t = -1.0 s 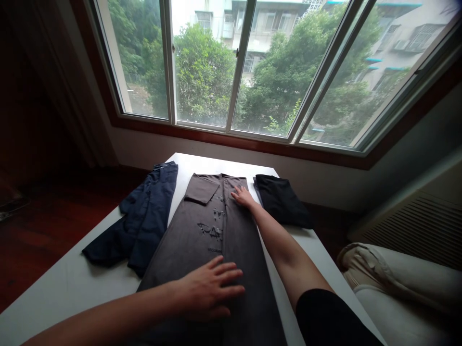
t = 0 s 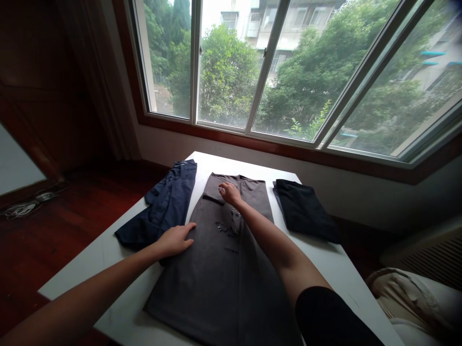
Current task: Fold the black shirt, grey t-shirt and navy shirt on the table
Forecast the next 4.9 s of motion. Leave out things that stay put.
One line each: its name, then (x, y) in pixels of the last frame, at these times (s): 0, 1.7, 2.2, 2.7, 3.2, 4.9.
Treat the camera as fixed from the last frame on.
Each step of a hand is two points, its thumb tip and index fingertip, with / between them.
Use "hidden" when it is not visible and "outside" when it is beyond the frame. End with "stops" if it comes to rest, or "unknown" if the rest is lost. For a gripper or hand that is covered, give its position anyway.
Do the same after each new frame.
grey t-shirt: (230, 236) (242, 238) (247, 236) (248, 237) (248, 237) (257, 267)
left hand: (192, 241)/(196, 226) outside/(226, 333) outside/(249, 338) (248, 343)/(267, 314) (240, 340)/(264, 324) (215, 343)/outside

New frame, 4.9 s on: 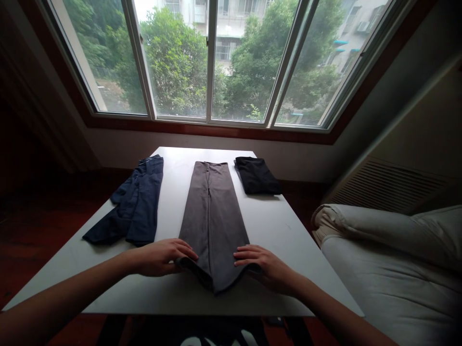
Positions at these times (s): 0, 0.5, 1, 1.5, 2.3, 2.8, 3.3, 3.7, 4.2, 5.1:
grey t-shirt: (213, 216) (215, 253) (211, 216) stops
right hand: (246, 274)/(234, 267) (291, 277)/(267, 274) unknown

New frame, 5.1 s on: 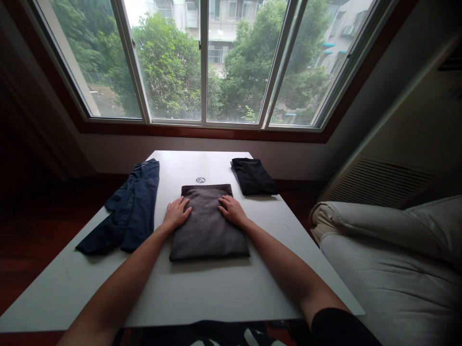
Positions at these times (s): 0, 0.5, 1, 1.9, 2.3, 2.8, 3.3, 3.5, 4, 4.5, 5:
right hand: (219, 208)/(219, 200) (230, 202)/(224, 199) stops

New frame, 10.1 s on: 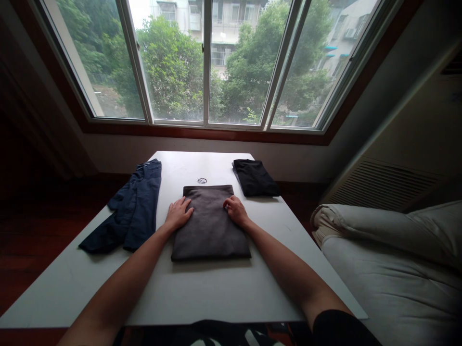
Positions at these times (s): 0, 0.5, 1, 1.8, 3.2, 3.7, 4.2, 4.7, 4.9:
right hand: (229, 207)/(224, 207) (230, 207)/(224, 207) (230, 206)/(223, 207) (230, 207)/(224, 207) (215, 214)/(217, 201) (214, 213)/(217, 201) (203, 229)/(201, 214) (207, 225)/(204, 211) (202, 235)/(196, 220)

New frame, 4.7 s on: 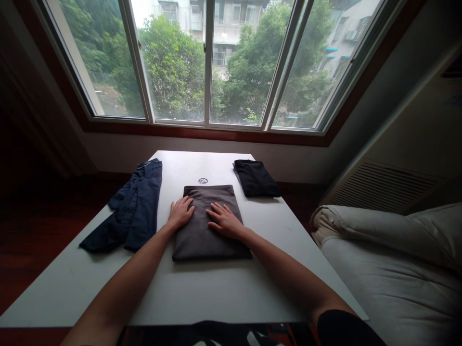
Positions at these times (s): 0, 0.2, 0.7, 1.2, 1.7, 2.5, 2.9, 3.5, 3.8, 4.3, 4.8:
right hand: (208, 225)/(206, 211) (203, 235)/(198, 220) (200, 241)/(194, 223) (200, 236)/(195, 221) (202, 231)/(198, 215) (213, 218)/(211, 206) (215, 216)/(214, 205) (215, 217)/(214, 206) (218, 226)/(217, 215) (244, 256)/(233, 249) (245, 246)/(232, 236)

